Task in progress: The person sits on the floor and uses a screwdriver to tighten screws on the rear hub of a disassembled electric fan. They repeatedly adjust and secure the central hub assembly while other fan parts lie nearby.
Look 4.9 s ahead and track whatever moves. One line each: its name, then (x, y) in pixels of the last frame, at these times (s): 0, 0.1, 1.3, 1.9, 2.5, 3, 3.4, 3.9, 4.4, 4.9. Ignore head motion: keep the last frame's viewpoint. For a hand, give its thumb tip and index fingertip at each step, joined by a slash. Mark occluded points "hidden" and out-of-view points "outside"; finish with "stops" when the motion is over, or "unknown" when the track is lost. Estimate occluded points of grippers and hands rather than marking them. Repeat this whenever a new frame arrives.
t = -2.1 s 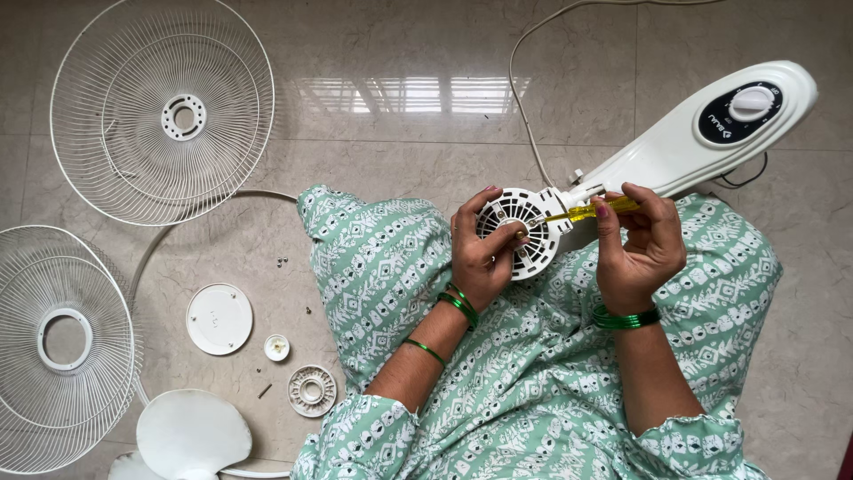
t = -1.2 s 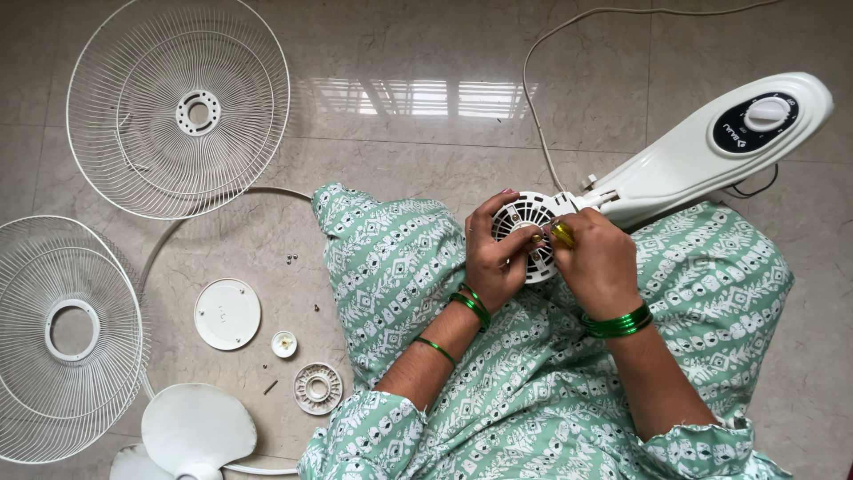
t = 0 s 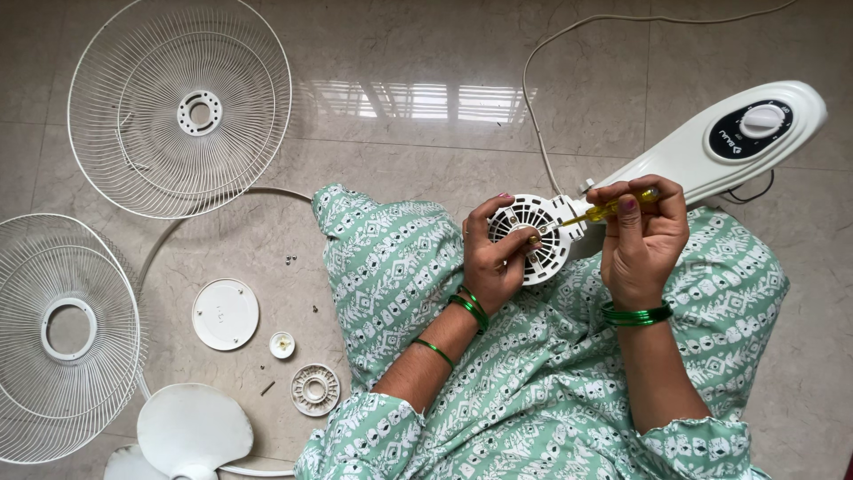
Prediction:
yellow screwdriver: (606, 209) (602, 209) (629, 213) (604, 211) (604, 216) (623, 217) (600, 223) (588, 222) (569, 213) (564, 211)
right hand: (627, 196)/(635, 184) (619, 198)/(629, 185) (672, 198)/(668, 194) (627, 195)/(637, 189) (636, 202)/(633, 201) (652, 208)/(659, 195) (602, 219)/(621, 202) (588, 219)/(606, 186) (565, 216)/(585, 197) (561, 207)/(573, 187)

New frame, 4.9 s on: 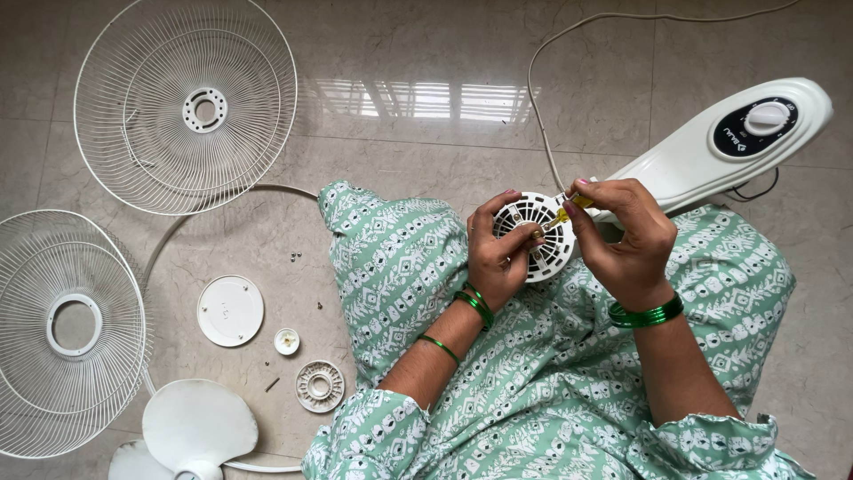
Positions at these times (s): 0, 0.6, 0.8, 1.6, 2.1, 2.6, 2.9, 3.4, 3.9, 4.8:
yellow screwdriver: (570, 208) (577, 217) (591, 213) (587, 211) (589, 250) (584, 251) (576, 253) (579, 262) (652, 259) (583, 289)
left hand: (535, 239)/(539, 230) (535, 240)/(539, 230) (536, 241)/(539, 231) (535, 241)/(540, 231) (542, 244)/(546, 234) (547, 243)/(548, 231) (541, 241)/(549, 233) (542, 247)/(553, 238) stops
right hand: (567, 205)/(579, 184) (579, 214)/(589, 191) (582, 218)/(608, 192) (591, 207)/(614, 173) (600, 251)/(621, 227) (591, 252)/(611, 229) (581, 254)/(592, 233) (589, 266)/(603, 248) (674, 262)/(701, 239) (571, 277)/(558, 253)

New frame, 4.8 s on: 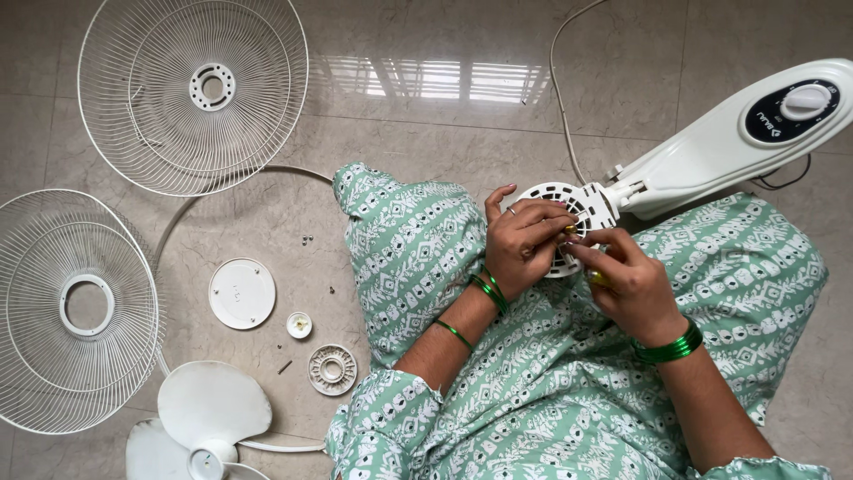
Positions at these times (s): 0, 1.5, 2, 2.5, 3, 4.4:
yellow screwdriver: (597, 277) (588, 271) (596, 268) (586, 267) (575, 274) (603, 286)

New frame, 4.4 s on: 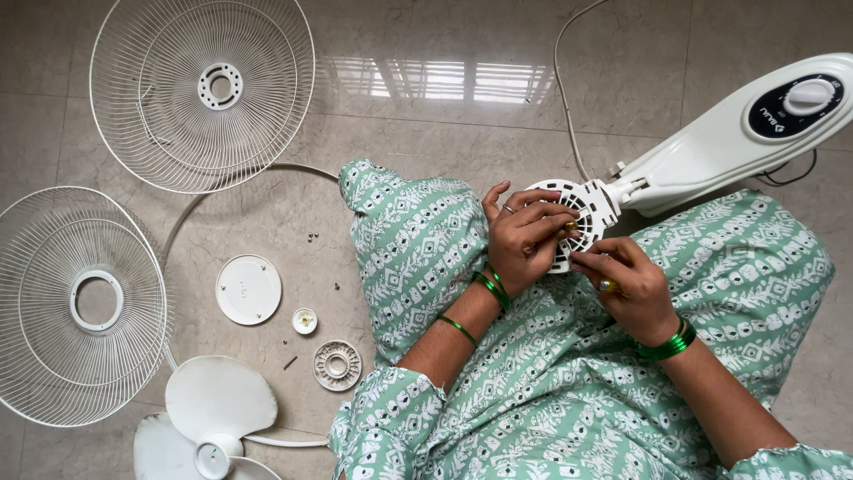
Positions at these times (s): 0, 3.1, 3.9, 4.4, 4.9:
yellow screwdriver: (606, 285) (355, 209) (598, 254) (591, 265) (595, 259)
white fan body with motor housing: (700, 152) (543, 192) (693, 151) (707, 141) (712, 143)
left hand: (568, 230)/(574, 223) (622, 215)/(624, 201) (569, 229)/(578, 224) (576, 224)/(586, 212) (555, 208)/(554, 205)
right hand: (581, 271)/(575, 255) (355, 230)/(341, 220) (577, 234)/(584, 219) (566, 233)/(588, 221) (569, 233)/(583, 217)

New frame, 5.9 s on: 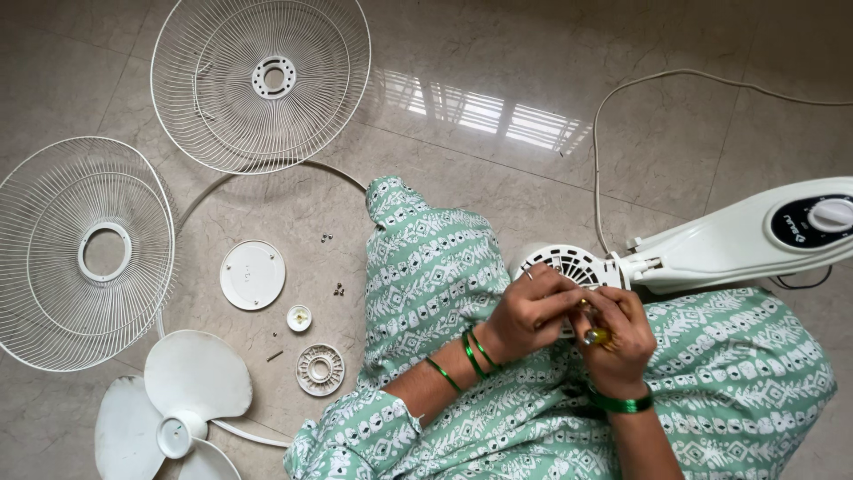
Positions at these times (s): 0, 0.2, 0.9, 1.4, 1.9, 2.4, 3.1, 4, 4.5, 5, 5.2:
yellow screwdriver: (596, 333) (715, 326) (610, 317) (614, 316) (609, 319) (603, 323) (596, 294) (605, 302) (605, 315) (607, 307) (613, 302)
white fan body with motor housing: (713, 247) (708, 258) (702, 274) (700, 270) (698, 267) (697, 266) (704, 268) (709, 265) stops
left hand: (565, 311)/(586, 292) (559, 322)/(582, 310) (555, 341)/(582, 325) (554, 339)/(584, 324) (555, 336)/(583, 323) (555, 335)/(582, 324) (558, 343)/(584, 334) (556, 339)/(582, 328) (557, 343)/(584, 331) (559, 333)/(582, 326) (559, 341)/(579, 328)
right hand: (577, 308)/(587, 290) (707, 315)/(721, 291) (610, 324)/(628, 312) (611, 321)/(638, 313) (608, 325)/(634, 317) (598, 329)/(624, 321) (606, 305)/(621, 280) (605, 299)/(622, 293) (616, 326)/(634, 313) (617, 322)/(635, 298) (610, 307)/(639, 285)

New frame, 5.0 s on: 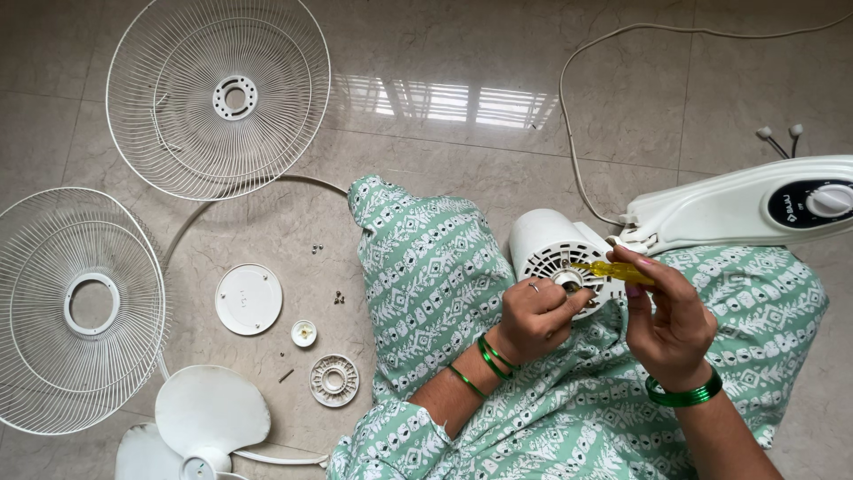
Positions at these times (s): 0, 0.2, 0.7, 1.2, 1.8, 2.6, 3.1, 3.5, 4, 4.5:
yellow screwdriver: (613, 271) (619, 264) (672, 256) (595, 252) (593, 214) (578, 224) (601, 211) (596, 249) (590, 258) (601, 287)
white fan body with motor housing: (704, 213) (707, 214) (703, 209) (706, 217) (707, 215) (698, 197) (697, 202) (698, 198) (699, 196) (710, 208)
left hand: (568, 304)/(590, 293) (569, 312)/(588, 295) (564, 299)/(591, 293) (563, 289)/(587, 282) (565, 273)/(582, 265) (566, 263)/(576, 257) (551, 251)/(567, 245) (548, 242)/(564, 235) (567, 253)/(579, 248) (573, 285)/(592, 273)
right hand: (625, 283)/(640, 257) (615, 270)/(642, 243) (671, 262)/(710, 228) (592, 260)/(576, 230) (578, 222)/(570, 205) (571, 237)/(556, 215) (589, 226)/(560, 206) (571, 257)/(564, 221) (560, 262)/(569, 231) (577, 283)/(585, 249)

